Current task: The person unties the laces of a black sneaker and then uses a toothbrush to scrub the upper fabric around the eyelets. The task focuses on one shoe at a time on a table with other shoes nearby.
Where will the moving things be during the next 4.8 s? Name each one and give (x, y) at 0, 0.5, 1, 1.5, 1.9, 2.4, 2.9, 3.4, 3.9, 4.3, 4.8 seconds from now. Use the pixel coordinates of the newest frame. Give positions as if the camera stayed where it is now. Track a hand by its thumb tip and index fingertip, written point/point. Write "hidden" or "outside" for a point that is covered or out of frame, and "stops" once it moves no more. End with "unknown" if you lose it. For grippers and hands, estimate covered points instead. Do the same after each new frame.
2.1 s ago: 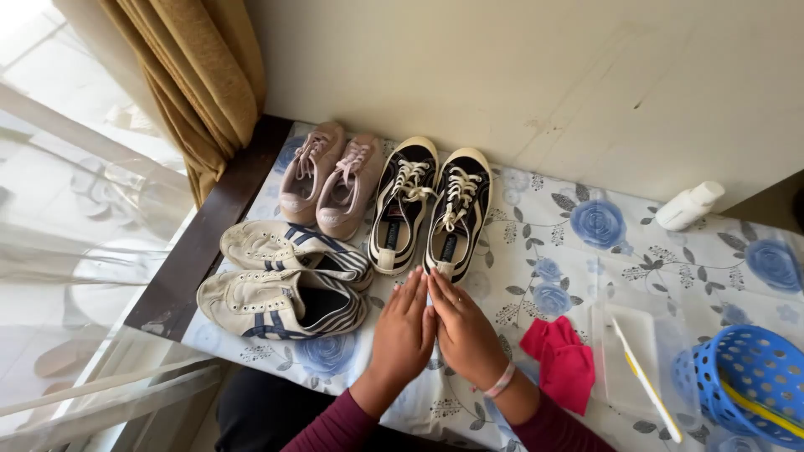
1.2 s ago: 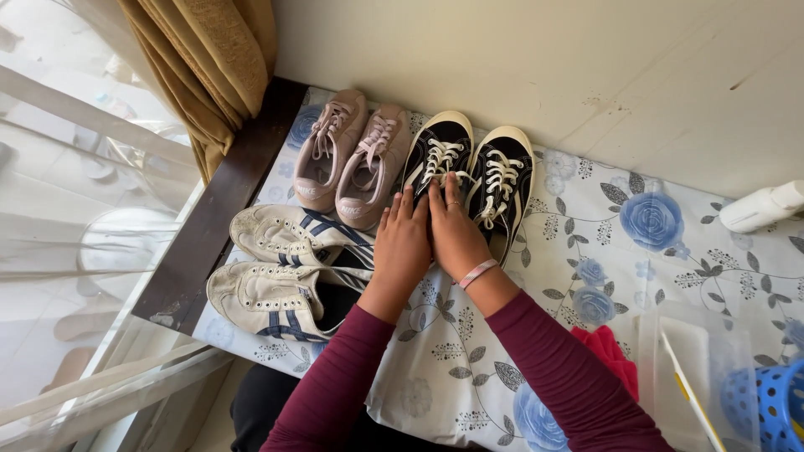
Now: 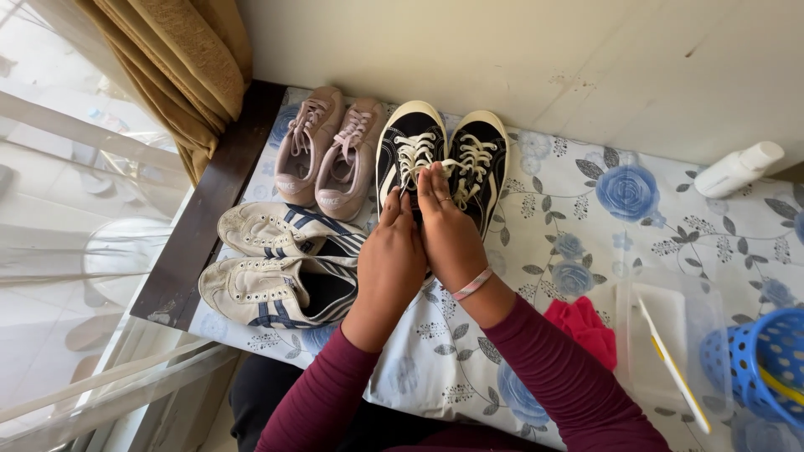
black sneaker with white laces: (412, 180) (514, 222) (538, 285) (534, 286) (528, 292) stops
black sneaker with white laces: (475, 176) (475, 176) (475, 176) (475, 176) (475, 176) (475, 176) (474, 186) (472, 182) (454, 179) stops
left hand: (409, 225)/(406, 194) (507, 283)/(507, 242) (534, 330)/(538, 294) (522, 350)/(535, 309) (524, 319)/(535, 284) (469, 230)/(462, 187) (460, 211)/(474, 168) (459, 188)/(476, 164) (441, 186)/(457, 160) (450, 207)/(461, 164) (511, 318)/(525, 250)
right hand: (429, 218)/(421, 170) (525, 271)/(531, 221) (553, 317)/(559, 278) (546, 332)/(553, 286) (540, 305)/(546, 263) (475, 215)/(479, 175) (482, 217)/(476, 172) (483, 212)/(477, 169) (466, 205)/(457, 165) (468, 210)/(462, 166) (510, 300)/(502, 242)

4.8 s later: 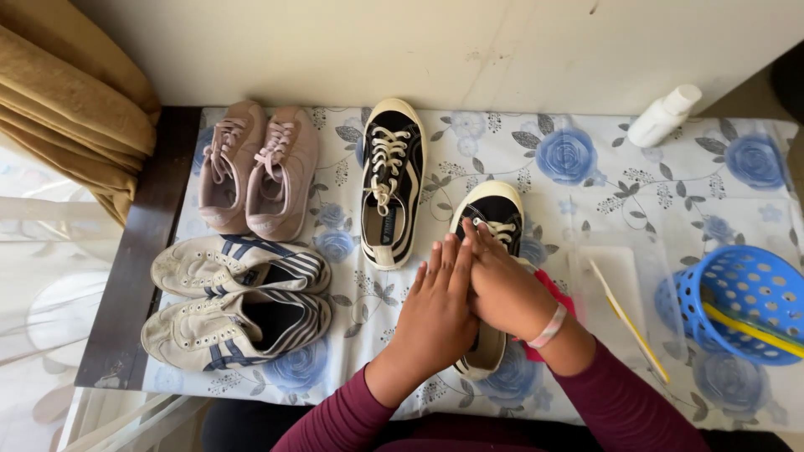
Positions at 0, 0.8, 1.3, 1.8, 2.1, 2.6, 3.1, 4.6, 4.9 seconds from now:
black sneaker with white laces: (482, 276) (481, 287) (484, 297) stops
left hand: (465, 313)/(466, 244) (450, 349)/(465, 279) (457, 324)/(478, 273) (481, 332)/(498, 288) (508, 326)/(499, 289) (489, 297)/(486, 292) (481, 298)/(480, 297) (481, 301)/(477, 268) (482, 300)/(481, 273)
right hand: (462, 295)/(445, 237) (491, 315)/(471, 281) (493, 318)/(491, 261) (500, 324)/(505, 271) (514, 317)/(503, 273) (500, 297)/(502, 273) (513, 274)/(511, 269) (497, 297)/(497, 303) (504, 302)/(502, 306)

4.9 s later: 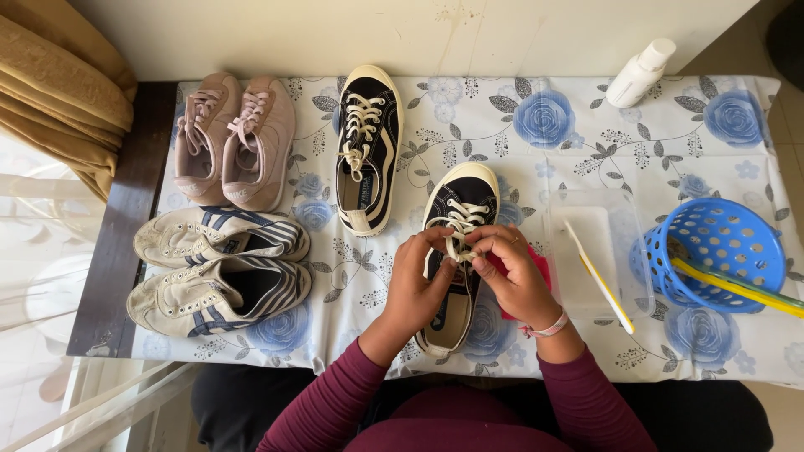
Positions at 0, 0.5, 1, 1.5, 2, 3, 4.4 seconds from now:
left hand: (452, 257)/(450, 230) (462, 265)/(453, 231) (460, 272)/(452, 250) (452, 271)/(448, 251) (463, 263)/(452, 260) (474, 268)/(463, 268) (491, 181)/(487, 181)
right hand: (473, 257)/(472, 263) (475, 257)/(472, 262) (483, 254)/(478, 243) (485, 248)/(483, 227) (483, 248)/(480, 233) (504, 246)/(492, 232) (506, 189)/(497, 155)

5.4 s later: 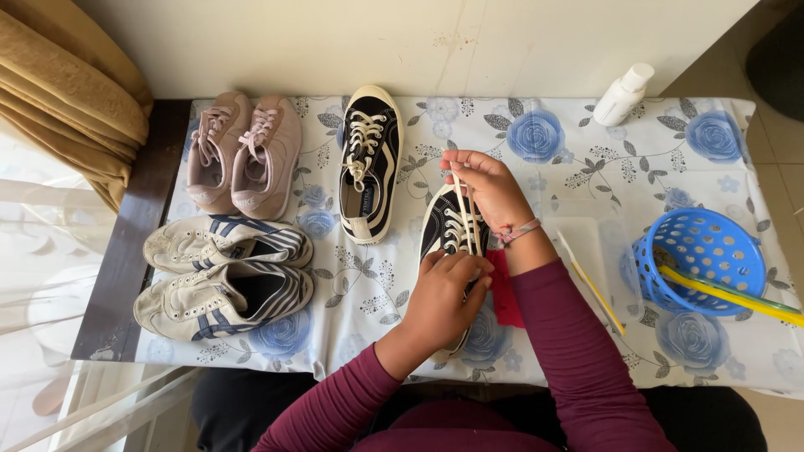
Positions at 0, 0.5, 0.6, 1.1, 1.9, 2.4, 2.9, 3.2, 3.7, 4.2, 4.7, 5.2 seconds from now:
left hand: (489, 281)/(489, 272) (451, 267)/(455, 256) (446, 265)/(452, 260) (455, 271)/(454, 264) (456, 261)/(458, 259) (461, 276)/(453, 245) (468, 270)/(456, 274) (476, 262)/(463, 266) (481, 288)/(465, 274) (478, 263)/(466, 267) (484, 264)/(471, 244) (469, 269)/(459, 274)
right hand: (454, 168)/(444, 157) (467, 237)/(463, 216) (458, 254)/(466, 229) (461, 264)/(460, 248) (468, 278)/(467, 264) (470, 270)/(474, 271) (470, 250)/(457, 253) (470, 275)/(465, 265) (474, 266)/(470, 272) (477, 257)/(469, 253) (466, 268)/(470, 265) (465, 257)/(464, 259)

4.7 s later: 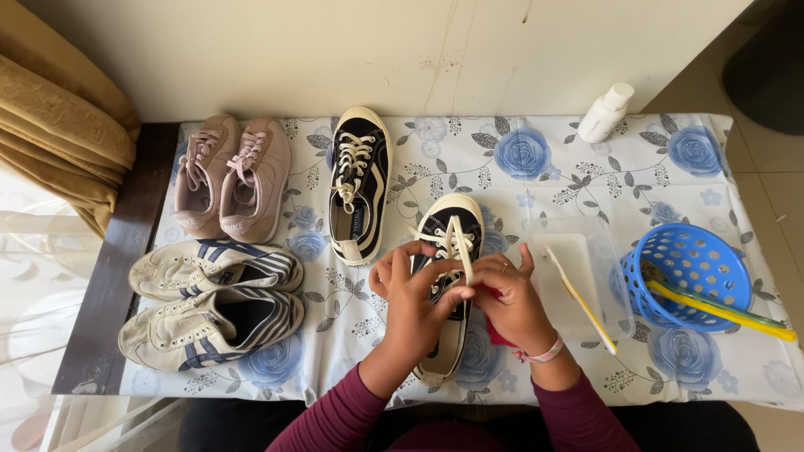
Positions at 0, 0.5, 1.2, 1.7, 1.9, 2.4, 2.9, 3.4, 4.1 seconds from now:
left hand: (473, 289)/(460, 268) (459, 292)/(449, 297) (452, 281)/(444, 286) (459, 277)/(446, 284) (454, 282)/(445, 284) (448, 273)/(451, 279) (439, 290)/(443, 283) (460, 279)/(449, 287) (472, 282)/(459, 280)
right hand: (456, 292)/(460, 288) (455, 280)/(454, 282) (457, 276)/(455, 272) (454, 294)/(457, 286) (464, 292)/(459, 289) (454, 293)/(462, 292) (455, 286)/(466, 288) (451, 292)/(466, 274) (453, 282)/(444, 289)

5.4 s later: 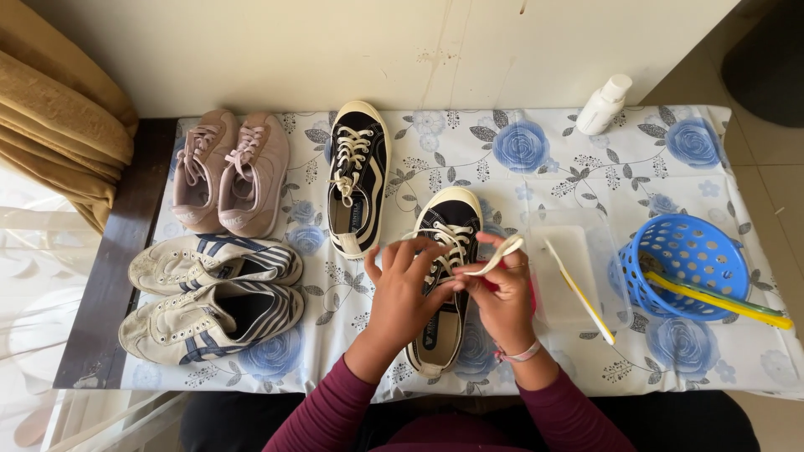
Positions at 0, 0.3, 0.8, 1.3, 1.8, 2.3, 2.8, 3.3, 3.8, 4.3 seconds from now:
left hand: (459, 284)/(448, 251) (445, 279)/(440, 284) (461, 277)/(450, 283) (458, 303)/(453, 277) (435, 294)/(440, 282) (433, 294)/(439, 272) (435, 284)/(447, 274) (448, 292)/(444, 281) (447, 276)/(446, 274) (468, 292)/(449, 273)
right hand: (457, 277)/(455, 271) (459, 273)/(457, 268) (442, 290)/(442, 281) (453, 283)/(453, 286) (467, 269)/(461, 271) (445, 263)/(445, 235) (467, 243)/(455, 212) (445, 299)/(455, 237) (474, 293)/(461, 250) (467, 269)/(469, 272)

